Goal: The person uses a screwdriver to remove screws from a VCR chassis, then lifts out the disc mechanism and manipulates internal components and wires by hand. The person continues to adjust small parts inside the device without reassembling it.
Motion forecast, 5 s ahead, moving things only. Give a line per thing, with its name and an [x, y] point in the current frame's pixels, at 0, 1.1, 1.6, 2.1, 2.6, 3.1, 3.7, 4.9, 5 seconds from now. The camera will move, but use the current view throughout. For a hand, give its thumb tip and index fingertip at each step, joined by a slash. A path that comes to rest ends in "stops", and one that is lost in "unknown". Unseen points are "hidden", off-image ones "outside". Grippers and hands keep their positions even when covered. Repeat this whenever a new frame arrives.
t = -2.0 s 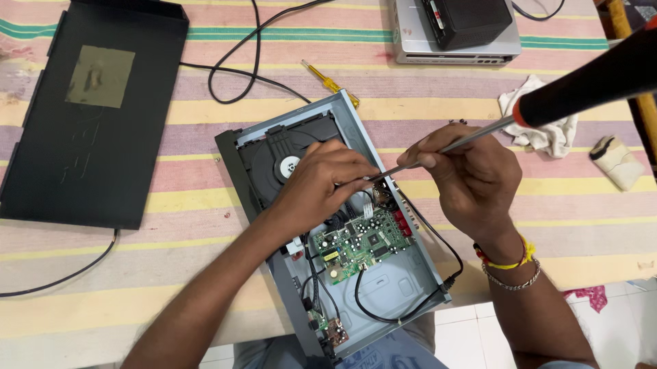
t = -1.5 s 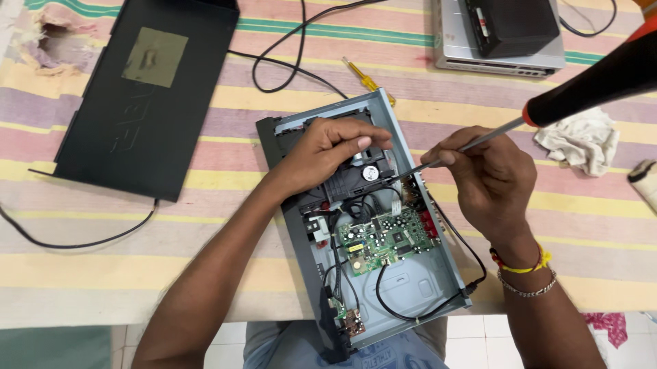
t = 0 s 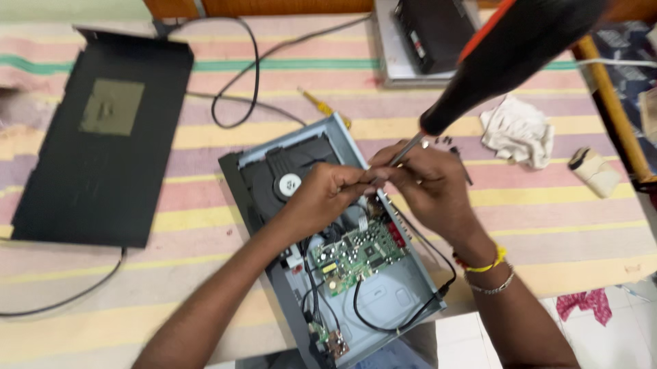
large screwdriver with black and orange handle: [419, 138] [430, 142] [399, 123] [408, 139] [405, 145] [420, 137] [424, 142] [527, 70] [562, 45]
right hand: [382, 169]/[379, 164] outside/[457, 6] [373, 152]/[387, 151] [385, 156]/[379, 144] [376, 171]/[375, 163] [381, 173]/[375, 161] [379, 181]/[377, 165] [412, 148]/[417, 134] [416, 138]/[422, 123]

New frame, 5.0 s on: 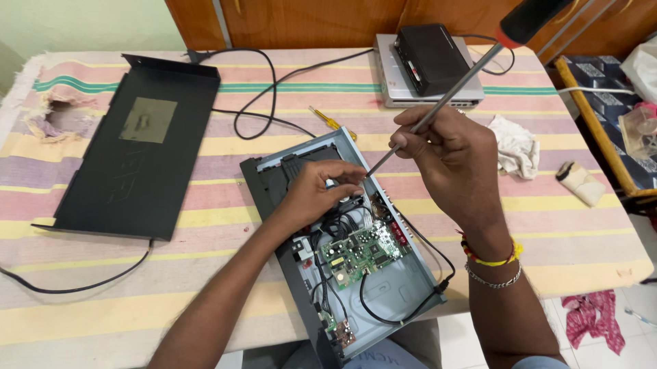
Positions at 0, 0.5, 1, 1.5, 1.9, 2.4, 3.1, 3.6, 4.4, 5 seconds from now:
large screwdriver with black and orange handle: [495, 49] [517, 48] [431, 74] [389, 124] [381, 137] stops
black disc drive mechanism: [306, 179] [306, 179] [306, 179] [306, 179] [306, 179] [289, 189] [297, 188] [299, 188] [303, 188] [307, 188]
left hand: [358, 190]/[363, 174] [270, 181]/[272, 174] [206, 200]/[210, 191] [266, 169]/[266, 158] [251, 162]/[251, 149] [254, 160]/[254, 148] [253, 174]/[259, 153] [251, 177]/[259, 153] [252, 178]/[259, 154] [282, 185]/[278, 158]
right hand: [395, 135]/[400, 123] [403, 124]/[408, 114] [443, 122]/[437, 131] [416, 156]/[418, 157] [365, 177]/[366, 160] [292, 207]/[299, 169] [292, 200]/[293, 165] [291, 202]/[298, 170] [290, 203]/[294, 164] [335, 127]/[344, 121]

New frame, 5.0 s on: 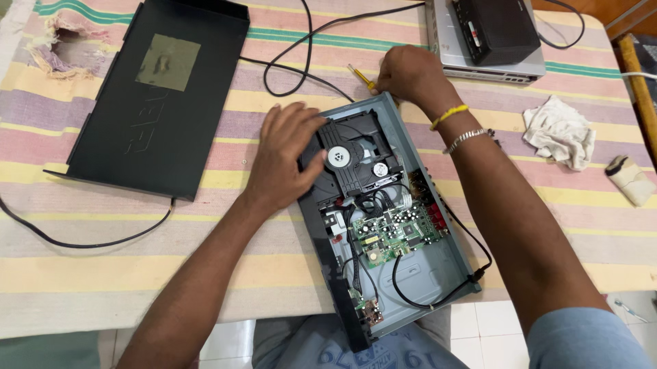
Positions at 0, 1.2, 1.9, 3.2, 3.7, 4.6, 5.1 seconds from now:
small yellow tester screwdriver: [371, 84] [363, 181] [359, 181] [348, 181] hidden hidden hidden
left hand: [322, 152]/[323, 122] [314, 223]/[328, 218] [312, 220]/[333, 216] [318, 219]/[334, 217] [321, 214]/[329, 213] [343, 196]/[347, 185] [341, 197]/[348, 178]
right hand: [377, 93]/[387, 87] [366, 196]/[364, 183] [359, 196]/[357, 181] [349, 197]/[353, 181] [351, 188]/[356, 180] [353, 198]/[331, 184] [355, 198]/[340, 184]

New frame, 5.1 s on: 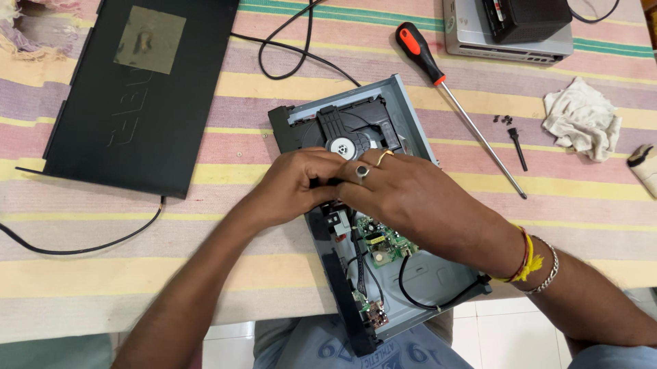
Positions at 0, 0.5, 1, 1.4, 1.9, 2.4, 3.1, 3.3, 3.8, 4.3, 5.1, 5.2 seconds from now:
small yellow tester screwdriver: hidden hidden [331, 130] [283, 91] [306, 111] [309, 111] [250, 101] [254, 106] [238, 128] stops
black disc drive mechanism: [349, 147] [349, 147] [349, 147] [355, 147] [351, 147] [357, 153] [356, 152] [356, 152] [359, 155] [362, 151] [376, 150] [377, 147]
left hand: [347, 200]/[356, 180] [349, 201]/[349, 184] [338, 151]/[346, 147] [301, 111]/[287, 108] [302, 123]/[298, 119] [306, 126]/[298, 123] [246, 117]/[239, 110] [257, 119]/[242, 113] [312, 125]/[301, 106] [306, 124]/[300, 107] [302, 125]/[297, 109] [301, 124]/[295, 111]
right hand: [365, 210]/[348, 194] [369, 212]/[339, 195] [368, 195]/[370, 179] [361, 191]/[358, 178] [367, 189]/[351, 172] [375, 197]/[362, 133] [370, 208]/[321, 117] [369, 205]/[318, 118] [364, 207]/[312, 127] [367, 204]/[326, 126] [378, 201]/[345, 109] [378, 201]/[350, 112]

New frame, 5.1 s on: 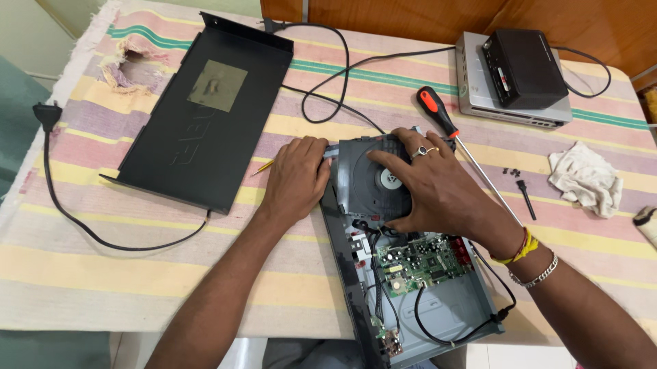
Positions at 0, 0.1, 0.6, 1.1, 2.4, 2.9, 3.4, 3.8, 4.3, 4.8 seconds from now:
black disc drive mechanism: [393, 179] [394, 178] [397, 175] [377, 168] [373, 164] [368, 171] [367, 171] [371, 158] [361, 146] [365, 148]
left hand: [329, 161]/[325, 147] [328, 160]/[323, 150] [326, 159]/[324, 146] [339, 168]/[329, 145] [337, 173]/[339, 158] [334, 179]/[331, 164] [332, 178]/[330, 166] [334, 168]/[332, 156] [331, 161]/[330, 151] [333, 164]/[332, 157]
right hand: [392, 230]/[367, 148] [391, 231]/[371, 151] [390, 225]/[381, 145] [384, 221]/[355, 145] [392, 233]/[369, 220] [409, 229]/[392, 221] [407, 230]/[404, 219] [402, 259]/[388, 234] [381, 240]/[367, 230] [384, 243]/[369, 234]

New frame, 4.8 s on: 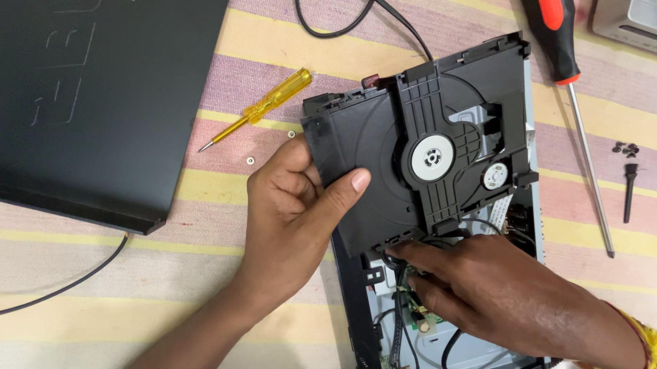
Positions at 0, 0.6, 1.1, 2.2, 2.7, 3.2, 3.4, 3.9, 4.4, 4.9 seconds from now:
black disc drive mechanism: [429, 153] [423, 165] [421, 176] [434, 188] [442, 196] [474, 219] [476, 244] [467, 301] [466, 308] [456, 301]
left hand: [361, 178]/[359, 157] [355, 184]/[360, 157] [354, 190]/[360, 166] [367, 200]/[371, 169] [379, 225]/[382, 188] [388, 257]/[400, 223] [383, 275]/[421, 264] [391, 355]/[419, 353] [377, 350]/[418, 350] [364, 353]/[410, 343]
right hand: [420, 290]/[393, 255] [428, 298]/[398, 241] [428, 276]/[385, 249] [505, 270]/[502, 250] [520, 203]/[528, 159] [538, 225]/[557, 200] [534, 228]/[555, 213] [513, 263]/[538, 275] [528, 291]/[534, 289] [518, 292]/[527, 295]

